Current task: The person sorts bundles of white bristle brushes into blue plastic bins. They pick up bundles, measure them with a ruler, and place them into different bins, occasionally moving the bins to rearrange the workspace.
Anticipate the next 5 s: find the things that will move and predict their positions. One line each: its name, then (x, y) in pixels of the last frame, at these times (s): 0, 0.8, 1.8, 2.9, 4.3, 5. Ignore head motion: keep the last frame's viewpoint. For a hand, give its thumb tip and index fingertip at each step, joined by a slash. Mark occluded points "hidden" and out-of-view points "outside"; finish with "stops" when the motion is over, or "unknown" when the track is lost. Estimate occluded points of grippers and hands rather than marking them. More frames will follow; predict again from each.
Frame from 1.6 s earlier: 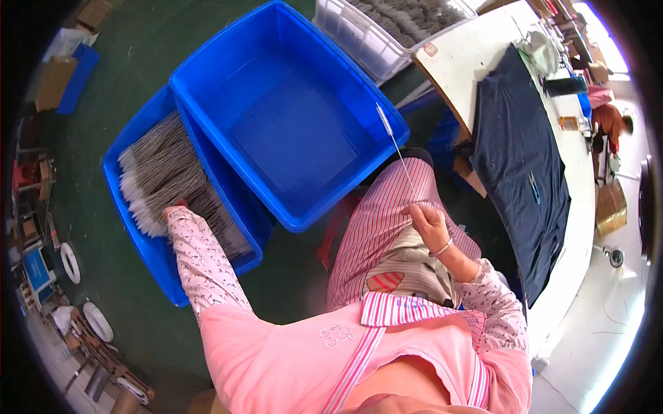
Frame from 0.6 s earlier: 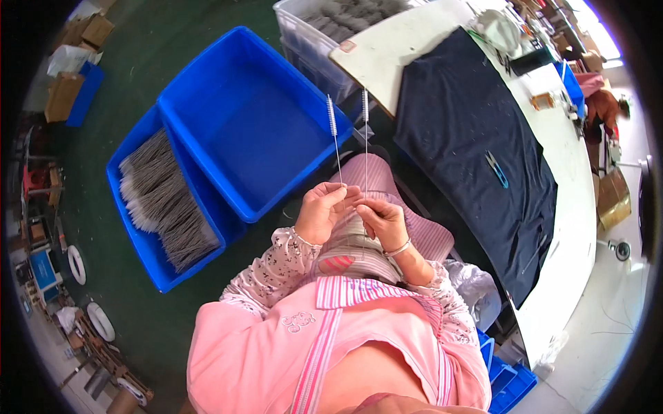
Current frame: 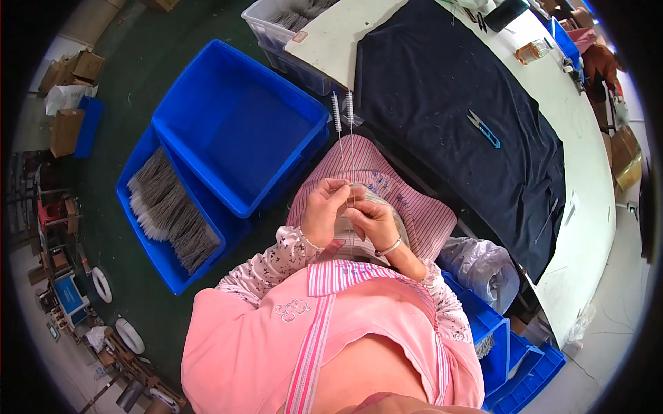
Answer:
thin wire brush with white bristles: (351, 140) (514, 277) hidden hidden hidden hidden
thin wire brush with white bristles: (340, 140) (374, 157) (338, 139) hidden hidden hidden
left hand: (345, 187)/(345, 184) (368, 193)/(370, 187) (345, 175)/(344, 175) (198, 213)/(199, 217) (417, 78)/(414, 57) (396, 62)/(395, 50)
right hand: (349, 211)/(346, 214) (506, 267)/(503, 256) (460, 257)/(456, 256) (452, 220)/(452, 223) (430, 221)/(430, 218) (413, 209)/(415, 207)

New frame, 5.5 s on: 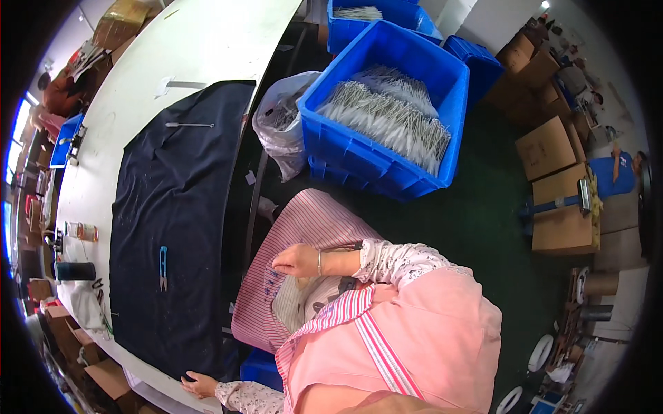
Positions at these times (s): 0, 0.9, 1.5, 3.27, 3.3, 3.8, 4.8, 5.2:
left hand: (186, 371)/(180, 378) (185, 283)/(166, 286) (213, 248)/(203, 238) (268, 287)/(263, 285) (268, 287)/(263, 285) (264, 290)/(261, 287) (270, 288)/(265, 285) (270, 277)/(266, 276)
right hand: (278, 271)/(276, 267) (293, 234)/(285, 219) (286, 238)/(276, 225) (280, 231)/(269, 220) (280, 231)/(269, 220) (279, 238)/(277, 235) (342, 102)/(336, 103) (353, 93)/(337, 91)

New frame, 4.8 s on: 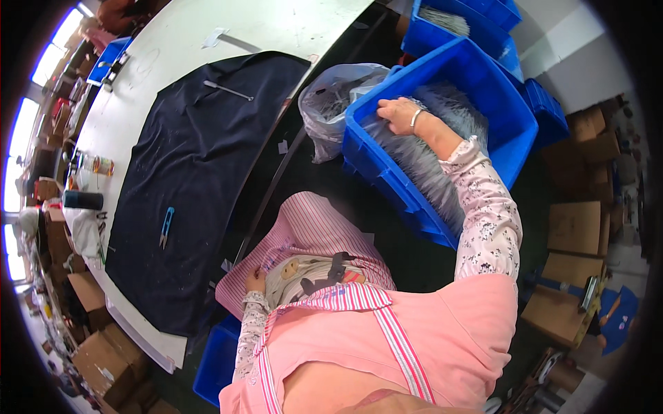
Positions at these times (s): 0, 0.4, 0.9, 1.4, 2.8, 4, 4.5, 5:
small bunch of white bristle brushes: hidden hidden hidden (186, 289) (193, 296) (188, 327) (180, 296) (210, 283)
blue thread snips: (166, 228) (166, 228) (166, 228) (166, 228) (166, 228) (206, 115) (275, 66) (279, 70)
left hand: (262, 271)/(258, 265) (265, 261)/(262, 258) (255, 251)/(255, 247) (224, 288)/(229, 275) (214, 303)/(215, 299) (195, 320)/(193, 313) (193, 300)/(188, 291) (227, 285)/(219, 275)
right hand: (391, 120)/(384, 118) (405, 114)/(389, 107) (347, 30)/(351, 33) (196, 297)/(193, 295) (194, 301)/(197, 301) (213, 122)/(217, 116) (250, 86)/(256, 78) (259, 84)/(265, 78)

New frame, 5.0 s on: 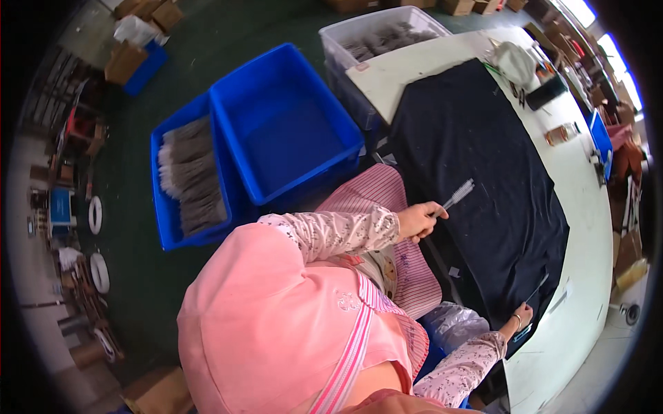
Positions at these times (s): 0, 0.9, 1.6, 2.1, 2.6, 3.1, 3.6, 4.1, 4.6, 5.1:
small bunch of white bristle brushes: (445, 205) (458, 209) (459, 225) (470, 232) (477, 291) (455, 368) outside outside outside (438, 360)
thin wire brush with white bristles: (536, 290) (485, 221) (508, 273) (539, 305) (545, 304) stops
left hand: (437, 225)/(446, 218) (446, 227)/(454, 227) (451, 241)/(459, 224) (457, 253)/(472, 236) (449, 298)/(454, 303) (431, 364)/(429, 369) (394, 396)/(384, 396) (391, 401)/(385, 400) (411, 390)/(406, 390) (424, 360)/(419, 360)
right hand: (526, 303)/(527, 307) (467, 244)/(463, 242) (499, 284)/(495, 286) (538, 299)/(531, 297) (476, 287)/(468, 278) (457, 372)/(453, 362) outside/(417, 410) outside outside (436, 363)/(439, 359)

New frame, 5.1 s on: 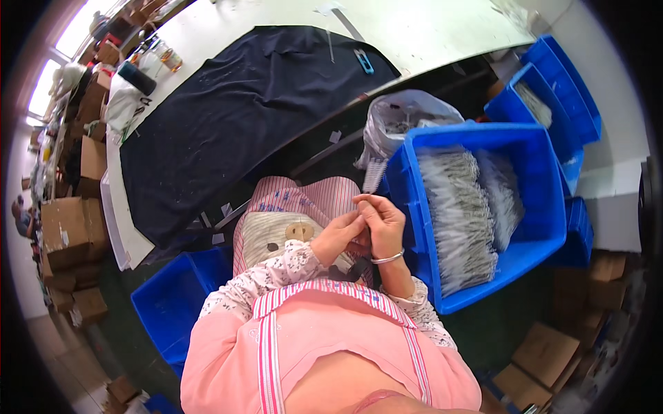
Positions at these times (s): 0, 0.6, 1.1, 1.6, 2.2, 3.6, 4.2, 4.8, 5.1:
small bunch of white bristle brushes: (366, 197) (275, 148) (295, 148) (292, 153) (284, 155) (239, 179) (246, 192) (226, 209) (230, 220)
steel ruler: (347, 24) (347, 24) (347, 24) (347, 24) (359, 39) (306, 77) (221, 145) (218, 145) (223, 138)
dark navy cloth: (243, 119) (243, 119) (245, 122) (245, 126) (242, 136) stops
left hand: (364, 217)/(372, 217) (283, 165)/(290, 163) (295, 165)/(303, 165) (293, 170)/(300, 168) (285, 171)/(292, 169) (247, 196)/(253, 191) (248, 212)/(251, 213) (240, 210)/(243, 208) (241, 205)/(252, 201)
right hand: (364, 203)/(360, 199) (391, 72)/(408, 72) (389, 62)/(393, 63) (373, 56)/(383, 57) (384, 67)/(396, 70) (339, 124)/(337, 130) (251, 201)/(253, 200) (250, 189)/(256, 179) (256, 183)/(261, 183)

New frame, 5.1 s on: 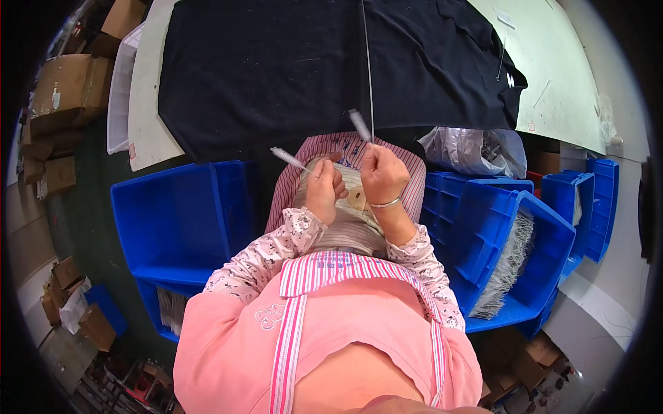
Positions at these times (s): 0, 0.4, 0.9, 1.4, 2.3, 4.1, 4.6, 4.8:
small bunch of white bristle brushes: (304, 168) (298, 161) (294, 167) stops
steel ruler: (369, 72) (347, 85) (344, 88) (344, 86) (348, 76) stops
thin wire brush with white bristles: (369, 143) (379, 136) (354, 119) (353, 114) (350, 110) (342, 114) stops
right hand: (369, 147)/(373, 150) (377, 150)/(361, 161) (346, 130)/(349, 131) (344, 123)/(349, 124) (339, 122)/(355, 92) (332, 125)/(350, 91) stops

